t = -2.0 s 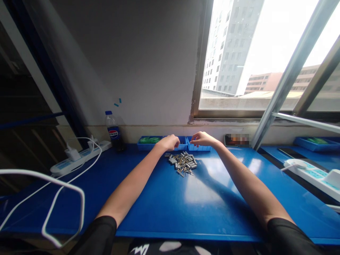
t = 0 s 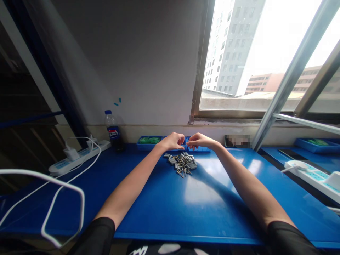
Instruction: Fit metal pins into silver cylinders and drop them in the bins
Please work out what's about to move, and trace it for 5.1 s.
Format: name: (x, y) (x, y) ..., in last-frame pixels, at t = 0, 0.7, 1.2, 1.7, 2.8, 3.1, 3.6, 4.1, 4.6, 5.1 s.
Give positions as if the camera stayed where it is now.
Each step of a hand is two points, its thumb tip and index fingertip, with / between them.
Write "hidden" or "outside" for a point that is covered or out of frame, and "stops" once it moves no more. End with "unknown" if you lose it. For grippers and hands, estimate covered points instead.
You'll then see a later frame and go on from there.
small metal pin: hidden hidden (185, 143) (185, 143) (204, 156) (204, 156) (191, 148) hidden hidden hidden
small metal pin: hidden hidden hidden hidden hidden (184, 153) (187, 149) (183, 141) (185, 138) (186, 137)
left hand: (183, 151)/(183, 146) (174, 156)/(180, 155) (183, 147)/(185, 142) (184, 146)/(185, 142) (178, 155)/(183, 154) (181, 155)/(185, 154) (186, 149)/(187, 147) (183, 142)/(182, 140) (184, 141)/(182, 137) (185, 139)/(183, 136)
right hand: (186, 144)/(189, 147) (191, 136)/(194, 141) (189, 147)/(187, 146) (186, 144)/(188, 148) (197, 144)/(199, 145) (201, 158)/(201, 155) (193, 148)/(191, 147) (193, 139)/(191, 137) (191, 130)/(189, 138) (189, 139)/(188, 143)

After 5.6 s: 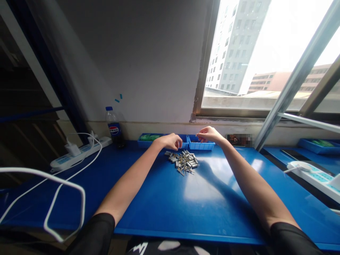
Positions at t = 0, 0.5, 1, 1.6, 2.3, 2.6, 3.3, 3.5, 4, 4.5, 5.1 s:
left hand: (177, 151)/(180, 149) (172, 153)/(179, 153) (173, 153)/(180, 153) (186, 146)/(189, 137) (172, 152)/(179, 152) (171, 153)/(179, 153) (180, 147)/(185, 145) (185, 145)/(188, 139) (186, 147)/(184, 142) (175, 156)/(181, 155) (174, 154)/(180, 154)
right hand: (194, 136)/(198, 138) (192, 136)/(196, 139) (191, 137)/(194, 140) (191, 145)/(188, 145) (191, 136)/(198, 140) (187, 140)/(194, 143) (188, 141)/(192, 144) (189, 147)/(188, 147) (188, 142)/(190, 145) (193, 134)/(197, 139) (191, 136)/(196, 141)

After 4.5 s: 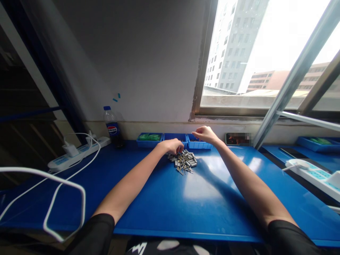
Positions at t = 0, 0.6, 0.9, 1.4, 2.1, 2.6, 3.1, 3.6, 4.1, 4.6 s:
small metal pin: hidden hidden hidden hidden hidden hidden (179, 150) (183, 143) (184, 142) hidden
left hand: (175, 155)/(181, 154) (173, 154)/(180, 153) (178, 148)/(183, 146) (182, 145)/(183, 138) (176, 154)/(180, 153) (173, 153)/(179, 154) (175, 152)/(180, 150) (181, 146)/(182, 141) (183, 145)/(182, 139) (174, 157)/(179, 155)
right hand: (192, 133)/(196, 138) (190, 135)/(195, 140) (189, 138)/(193, 141) (187, 143)/(187, 144) (193, 134)/(196, 138) (191, 134)/(195, 139) (189, 136)/(194, 140) (185, 147)/(185, 147) (185, 143)/(187, 145) (194, 135)/(196, 139)

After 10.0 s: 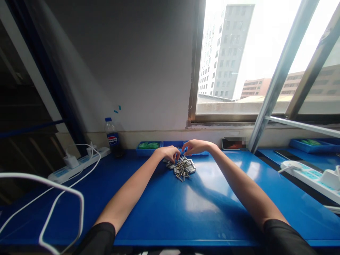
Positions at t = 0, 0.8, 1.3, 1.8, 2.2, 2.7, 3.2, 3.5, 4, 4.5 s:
left hand: (173, 164)/(177, 161) (174, 163)/(177, 161) (175, 154)/(176, 154) (180, 151)/(178, 149) (178, 160)/(183, 159) (175, 161)/(178, 160) (179, 149)/(180, 147) (179, 148)/(180, 146) (177, 159)/(187, 159) (174, 159)/(182, 156)
right hand: (185, 156)/(182, 153) (186, 157)/(182, 153) (185, 157)/(182, 156) (184, 151)/(185, 151) (190, 144)/(191, 145) (188, 145)/(188, 145) (184, 149)/(180, 147) (181, 146)/(180, 146) (184, 139)/(184, 139) (184, 142)/(183, 142)

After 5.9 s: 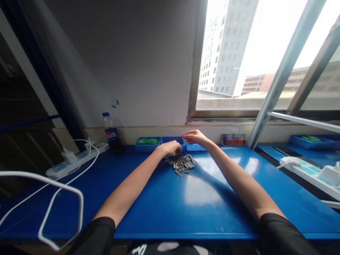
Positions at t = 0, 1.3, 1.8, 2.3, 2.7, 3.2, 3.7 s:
small metal pin: hidden hidden hidden (177, 154) (180, 144) hidden hidden
left hand: (175, 156)/(181, 155) (180, 143)/(179, 138) (175, 158)/(179, 157) (172, 156)/(177, 154) (177, 149)/(180, 145) (177, 154)/(179, 151) (174, 159)/(178, 157)
right hand: (183, 137)/(183, 137) (183, 139)/(181, 138) (184, 135)/(183, 134) (184, 139)/(184, 138) (183, 148)/(181, 146) (187, 139)/(188, 139) (188, 136)/(189, 136)

